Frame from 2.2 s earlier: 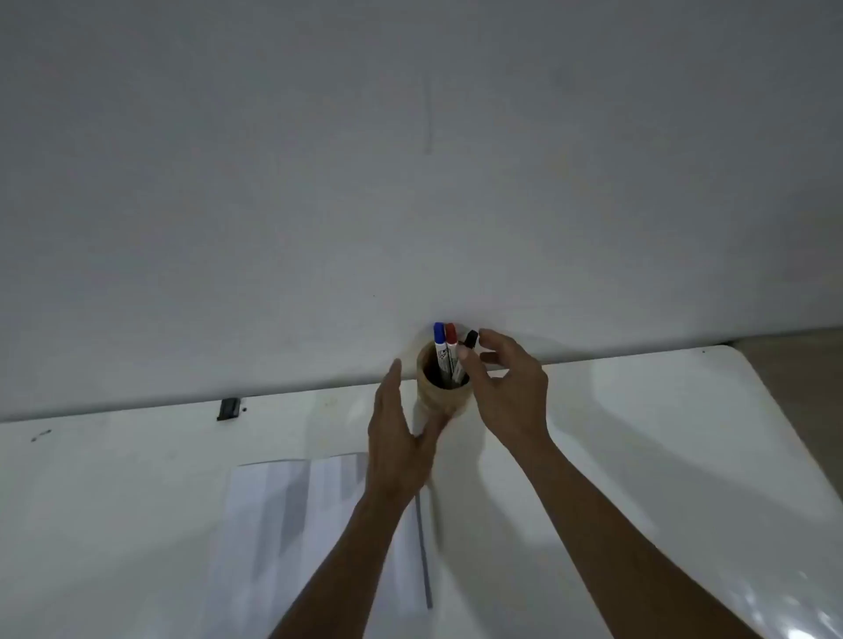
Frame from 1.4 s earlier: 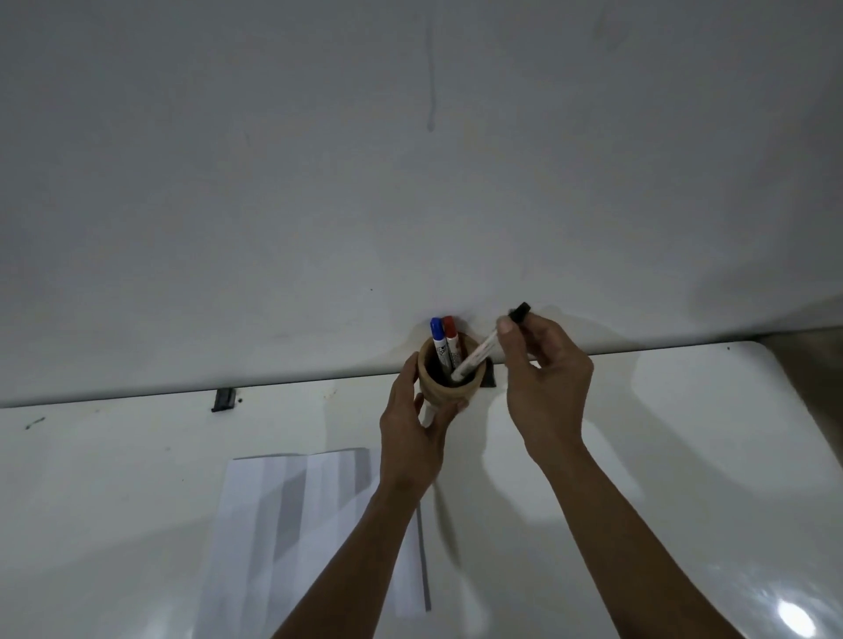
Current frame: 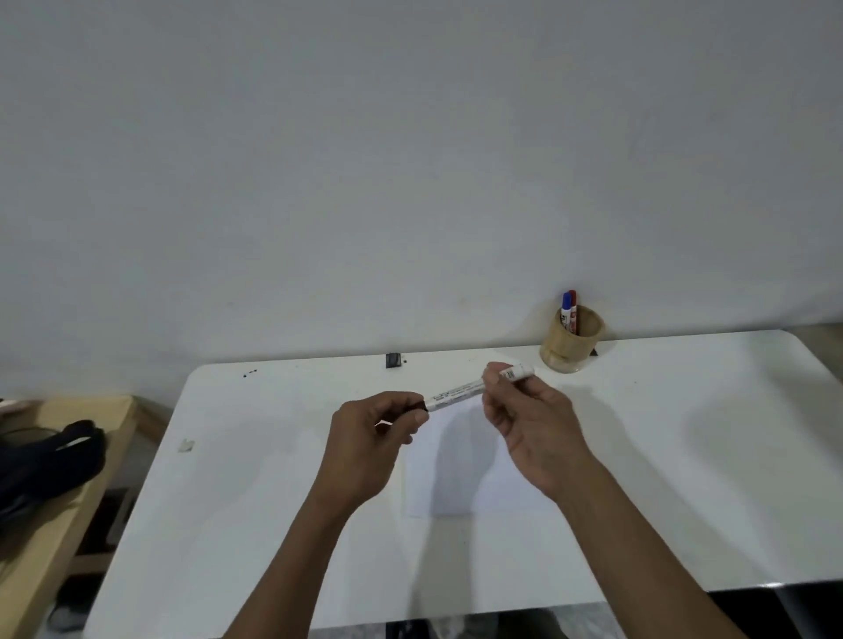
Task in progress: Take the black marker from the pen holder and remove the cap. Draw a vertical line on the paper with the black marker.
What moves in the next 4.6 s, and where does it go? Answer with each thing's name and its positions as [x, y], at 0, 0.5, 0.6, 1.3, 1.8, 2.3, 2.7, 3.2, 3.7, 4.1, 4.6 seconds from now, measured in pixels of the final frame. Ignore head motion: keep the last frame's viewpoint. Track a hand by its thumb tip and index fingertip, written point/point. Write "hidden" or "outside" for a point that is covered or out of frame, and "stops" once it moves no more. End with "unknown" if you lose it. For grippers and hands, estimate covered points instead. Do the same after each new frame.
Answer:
black marker: [472, 389] [495, 388] [518, 374] [526, 395] [511, 398] [454, 393] [451, 399] [450, 400] [452, 401] [454, 392] [484, 381]
black marker cap: [419, 406] [399, 396] [396, 394] [380, 386] stops
left hand: [420, 414]/[425, 407] [411, 414]/[417, 426] [406, 416]/[410, 419] [377, 389]/[379, 392] [405, 431]/[393, 408] [419, 456]/[408, 424] [419, 458]/[405, 427] [419, 458]/[404, 427] [419, 459]/[405, 427] [419, 459]/[405, 426] [382, 400]/[365, 382]
right hand: [485, 380]/[486, 370] [479, 385]/[471, 389] [501, 371]/[496, 371] [501, 392]/[508, 388] [482, 407]/[490, 395] [426, 398]/[436, 397] [424, 399]/[439, 406] [423, 399]/[438, 405] [422, 402]/[438, 407] [427, 395]/[437, 396] [451, 387]/[460, 377]

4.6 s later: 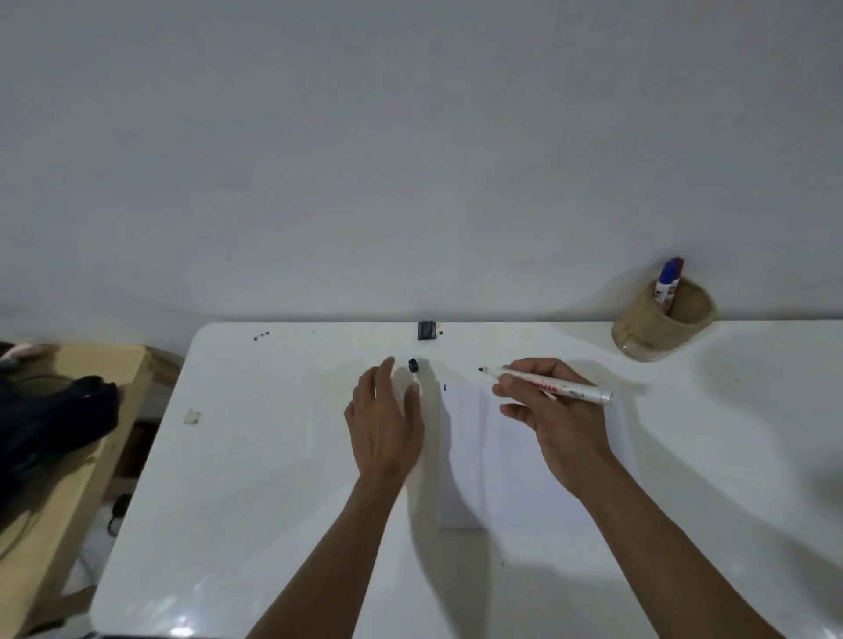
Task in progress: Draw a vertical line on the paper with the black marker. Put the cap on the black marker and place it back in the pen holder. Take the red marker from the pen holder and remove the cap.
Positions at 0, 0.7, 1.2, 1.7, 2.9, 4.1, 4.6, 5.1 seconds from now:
black marker: [548, 383] [529, 379] [526, 400] [557, 392] [697, 294] [672, 292] stops
black marker cap: [414, 365] [437, 373] [451, 394] [494, 383] [706, 268] [677, 267] stops
red marker: [672, 289] [672, 289] [672, 289] [672, 289] [672, 289] [702, 297] [832, 317] [599, 400]
red marker cap: [677, 265] [677, 265] [677, 265] [677, 265] [677, 265] [722, 275] outside [594, 392]
left hand: [411, 386]/[391, 360] [427, 366]/[448, 374] [441, 388]/[464, 392] [486, 377]/[500, 378] [715, 343]/[659, 296] [696, 338]/[663, 298] [684, 350]/[633, 306] [588, 396]/[602, 376]
right hand: [501, 385]/[516, 376] [481, 370]/[494, 370] [475, 391]/[480, 393] [568, 390]/[575, 386] [712, 280]/[715, 251] [715, 283]/[724, 272] outside [617, 408]/[622, 406]

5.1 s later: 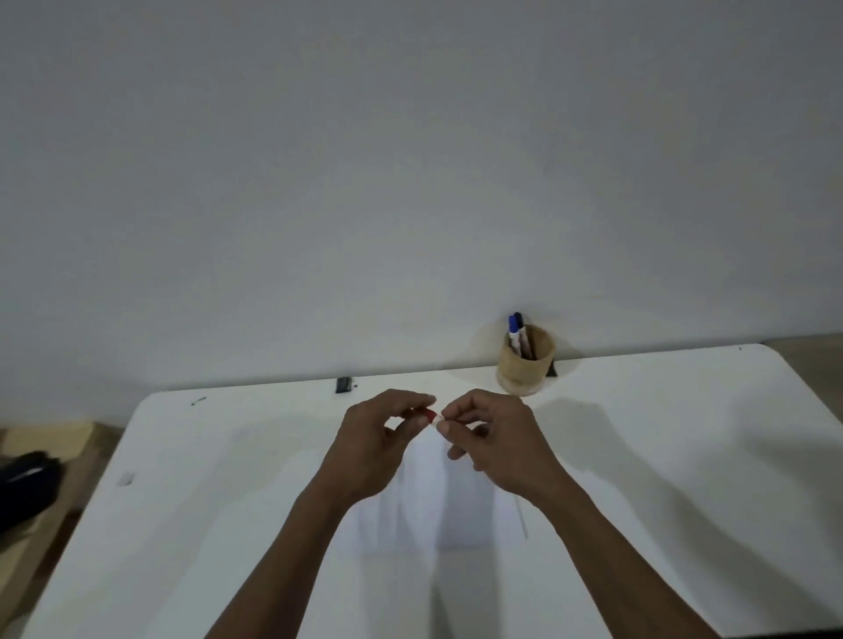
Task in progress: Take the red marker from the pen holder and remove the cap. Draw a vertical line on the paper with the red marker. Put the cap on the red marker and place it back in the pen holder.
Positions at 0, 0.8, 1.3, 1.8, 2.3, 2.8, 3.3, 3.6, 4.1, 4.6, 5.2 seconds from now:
red marker: [440, 422] [396, 453] [429, 425] [437, 426] [427, 433] [398, 424] [398, 425] [396, 426] [396, 426] [397, 423] [411, 427]
red marker cap: [427, 414] [334, 477] [297, 446] [310, 435] [321, 426] stops
left hand: [422, 417]/[432, 401] [330, 476]/[333, 492] [308, 449]/[304, 449] [327, 425]/[321, 425] [325, 451]/[308, 430] [348, 491]/[346, 463] [349, 490]/[345, 462] [349, 491]/[344, 462] [349, 491]/[344, 462] [351, 490]/[345, 460] [323, 452]/[311, 431]
right hand: [439, 423]/[446, 422] [357, 456]/[351, 468] [401, 423]/[397, 431] [412, 427]/[410, 432] [391, 434]/[401, 432] [365, 430]/[376, 430] [368, 428]/[382, 433] [366, 428]/[378, 434] [365, 430]/[378, 435] [366, 426]/[378, 431] [376, 432]/[386, 424]

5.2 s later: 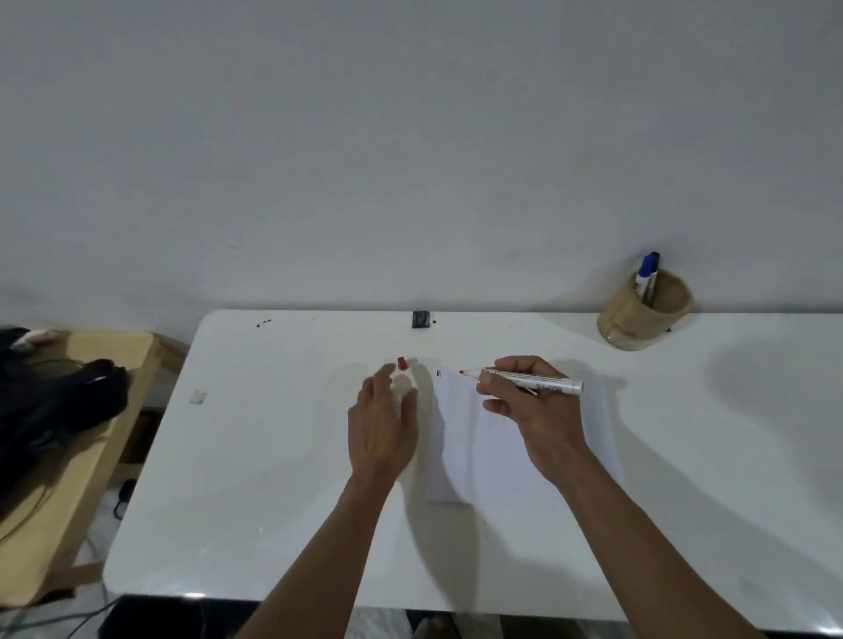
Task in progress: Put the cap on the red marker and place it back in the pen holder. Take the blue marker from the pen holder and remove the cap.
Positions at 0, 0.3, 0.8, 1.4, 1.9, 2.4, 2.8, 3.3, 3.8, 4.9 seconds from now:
red marker: [524, 379] [551, 373] [521, 346] [494, 419] [559, 418] [711, 289] [714, 257] [663, 286] [663, 277] [663, 277]
red marker cap: [402, 364] [400, 362] [428, 349] [411, 417] [487, 396] [730, 256] [739, 226] [670, 266] stops
blue marker: [643, 278] [643, 278] [643, 278] [643, 278] [643, 278] [643, 278] [643, 278] [643, 278] [639, 273] [660, 399]
blue marker cap: [647, 265] [647, 265] [647, 265] [647, 265] [647, 265] [647, 265] [647, 265] [647, 265] [638, 267] [641, 334]
left hand: [409, 392]/[393, 368] [402, 364]/[397, 355] [418, 339]/[442, 349] [404, 418]/[429, 416] [475, 391]/[491, 390] [670, 297]/[656, 268] [685, 332]/[623, 286] [685, 327]/[643, 288] [623, 299]/[629, 292] [570, 342]/[550, 326]
right hand: [484, 381]/[497, 373] [513, 380]/[524, 372] [478, 340]/[489, 345] [442, 422]/[450, 426] [570, 429]/[587, 429] [719, 310]/[735, 287] [720, 256]/[760, 204] [685, 274]/[683, 258] [628, 280]/[644, 283] [638, 352]/[642, 346]

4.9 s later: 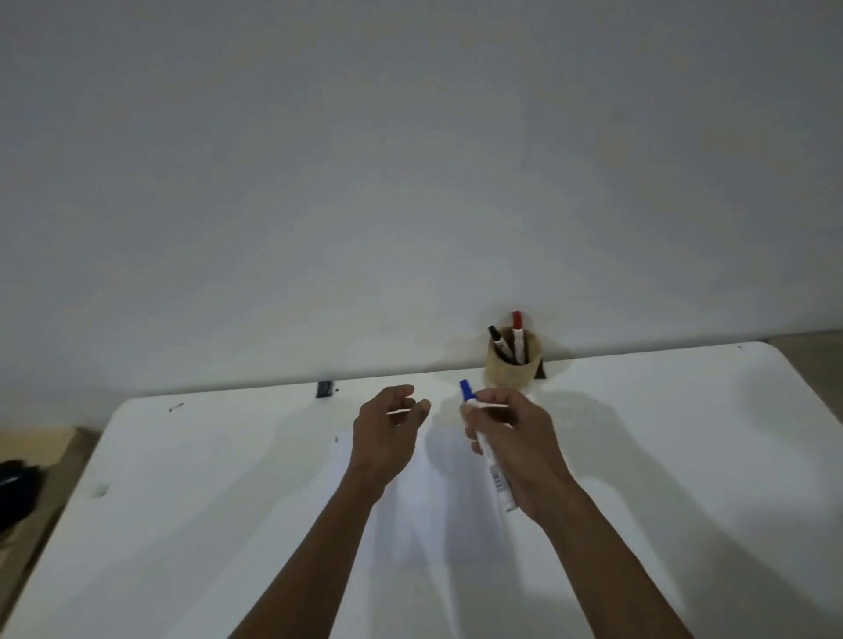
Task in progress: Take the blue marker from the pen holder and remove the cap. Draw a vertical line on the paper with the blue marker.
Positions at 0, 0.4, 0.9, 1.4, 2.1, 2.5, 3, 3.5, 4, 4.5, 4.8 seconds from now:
blue marker: [487, 447] [335, 506] [354, 494] [423, 430] [405, 429] [381, 427] [378, 434] [376, 434] [377, 434] [384, 419] [384, 430]
blue marker cap: [466, 390] [307, 492] [300, 511] [283, 478] [303, 420] stops
left hand: [425, 401]/[413, 387] [309, 495]/[315, 488] [301, 516]/[310, 513] [287, 484]/[283, 484] [302, 427]/[287, 412] [328, 485]/[328, 460] [332, 486]/[330, 459] [332, 485]/[329, 458] [334, 485]/[331, 457] [295, 439]/[283, 419] [303, 424]/[307, 419]
right hand: [463, 406]/[471, 400] [331, 522]/[340, 505] [326, 490]/[324, 496] [404, 426]/[398, 430] [375, 427]/[384, 428] [349, 434]/[357, 430] [348, 437]/[365, 441] [347, 438]/[363, 442] [347, 439]/[363, 443] [352, 425]/[358, 418] [352, 433]/[358, 428]

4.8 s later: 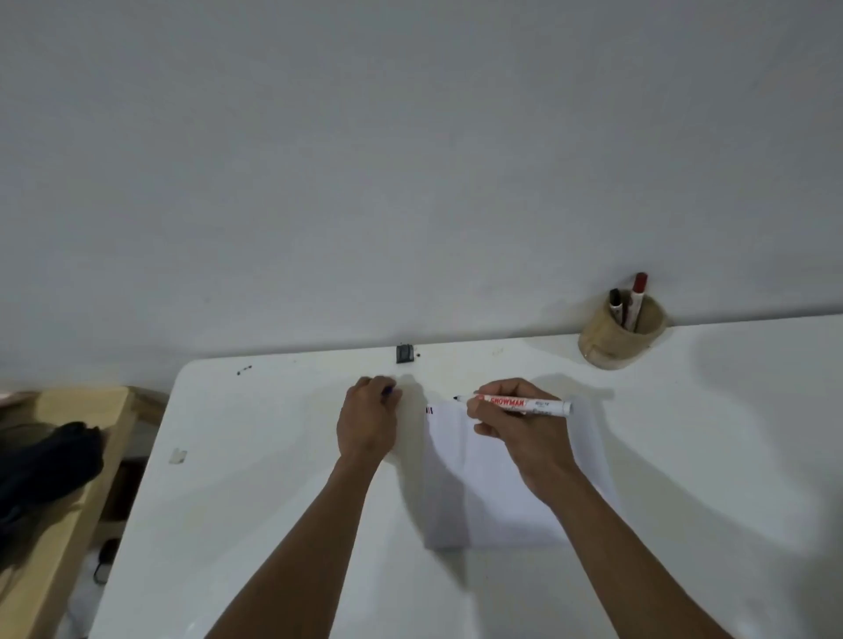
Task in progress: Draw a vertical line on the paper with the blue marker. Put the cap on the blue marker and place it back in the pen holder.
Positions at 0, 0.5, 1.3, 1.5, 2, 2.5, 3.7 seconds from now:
blue marker: [515, 404] [489, 402] [495, 463] [517, 440] [665, 354] [692, 282] [661, 303]
blue marker cap: [387, 391] [401, 393] [424, 449] [451, 429] [643, 325] [695, 260] [662, 288]
left hand: [393, 391]/[393, 385] [390, 391]/[411, 390] [414, 441]/[428, 432] [441, 421]/[450, 413] [648, 333]/[648, 316] [661, 354]/[600, 304] [646, 355]/[603, 310]
right hand: [472, 406]/[483, 401] [439, 393]/[452, 399] [437, 453]/[451, 452] [524, 431]/[529, 430] [653, 371]/[650, 358] [676, 285]/[692, 241] [665, 306]/[684, 283]

